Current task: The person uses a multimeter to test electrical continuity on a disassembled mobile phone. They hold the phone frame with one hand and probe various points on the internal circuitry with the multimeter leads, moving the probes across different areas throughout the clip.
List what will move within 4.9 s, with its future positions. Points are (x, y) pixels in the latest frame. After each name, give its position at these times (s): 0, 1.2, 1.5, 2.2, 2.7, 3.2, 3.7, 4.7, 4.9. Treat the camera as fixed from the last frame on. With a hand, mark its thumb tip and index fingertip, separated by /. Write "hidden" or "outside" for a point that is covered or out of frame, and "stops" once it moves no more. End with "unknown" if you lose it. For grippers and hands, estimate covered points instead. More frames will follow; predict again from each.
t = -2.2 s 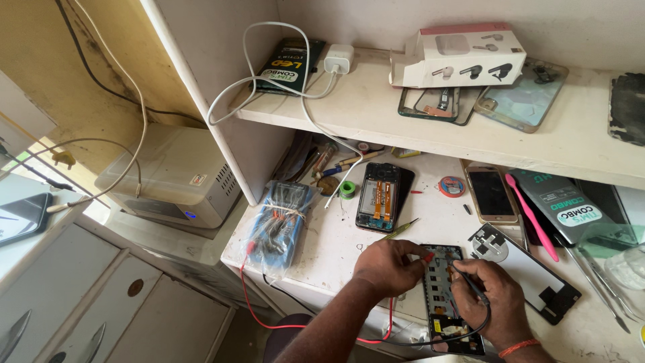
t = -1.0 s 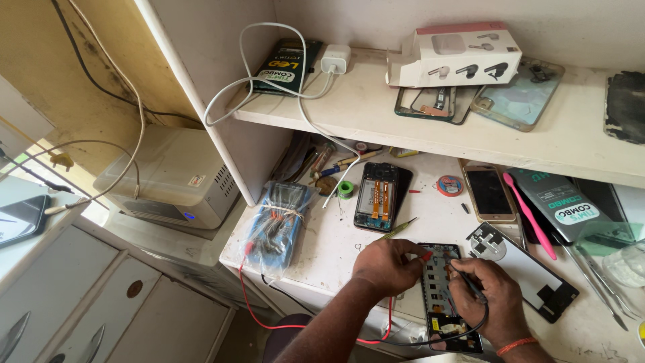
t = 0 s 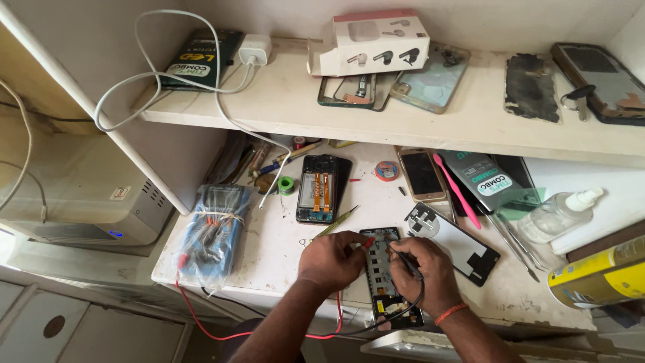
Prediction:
black multimeter probe with lead: (407, 262) (425, 257) (438, 250) (432, 246) (431, 246) (428, 247) (427, 246) (432, 249) (432, 250)
right hand: (396, 259)/(395, 245) (415, 254)/(411, 236) (422, 245)/(424, 233) (417, 241)/(414, 236) stops

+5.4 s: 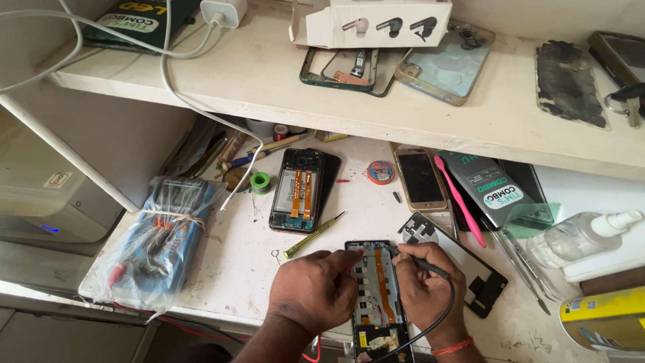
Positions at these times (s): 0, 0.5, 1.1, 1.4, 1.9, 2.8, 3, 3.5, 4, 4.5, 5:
right hand: (403, 257)/(401, 248) (404, 257)/(401, 250) (404, 254)/(401, 248) (404, 250)/(401, 246) stops

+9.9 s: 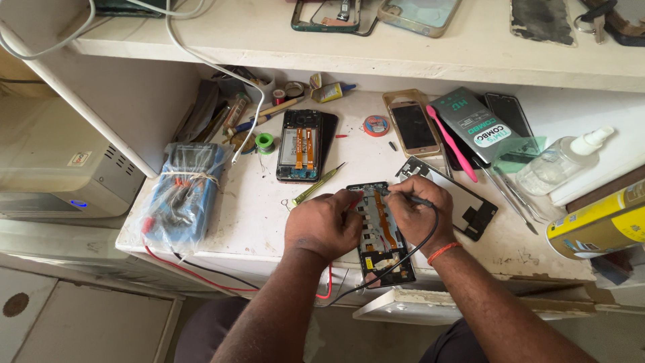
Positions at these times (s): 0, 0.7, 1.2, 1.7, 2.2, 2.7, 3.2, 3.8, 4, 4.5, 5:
red multimeter probe with lead: (353, 204) (352, 205) (355, 206) (354, 205) (355, 206) (354, 207) (352, 206) (350, 192) (349, 199) (342, 193) (343, 192)
black multimeter probe with lead: (415, 200) (420, 200) (414, 200) (414, 201) (412, 201) (414, 199) (409, 199) (404, 191) stops
left hand: (354, 214)/(357, 196) (354, 216)/(356, 198) (349, 218)/(353, 200) (349, 217)/(353, 201) (351, 216)/(360, 199) (352, 216)/(361, 198) (346, 214)/(357, 197) (337, 214)/(356, 200) (345, 212)/(354, 193) (347, 195)/(348, 187) (345, 188)/(351, 188)
right hand: (393, 194)/(393, 193) (400, 193)/(396, 194) (396, 195)/(392, 193) (396, 195)/(391, 194) (395, 195)/(391, 194) (395, 192)/(392, 190) (390, 192)/(388, 189) (391, 186)/(389, 176) (396, 182)/(395, 169) (393, 190)/(387, 174) (394, 188)/(392, 177)

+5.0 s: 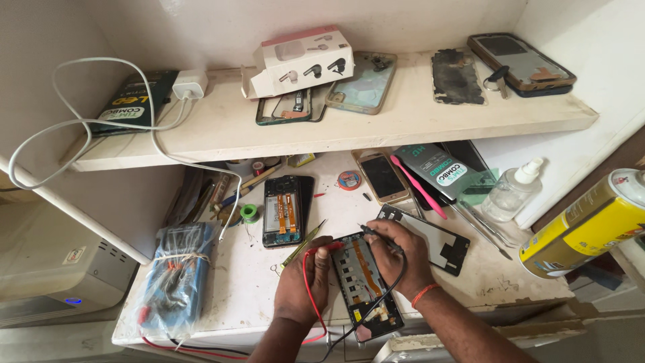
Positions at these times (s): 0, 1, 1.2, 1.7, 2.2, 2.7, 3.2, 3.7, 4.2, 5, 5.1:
black multimeter probe with lead: (384, 238) (383, 243) (382, 242) (382, 249) stops
right hand: (373, 236)/(369, 226) (372, 242)/(367, 234) (373, 243)/(368, 235) (369, 252)/(364, 242) stops

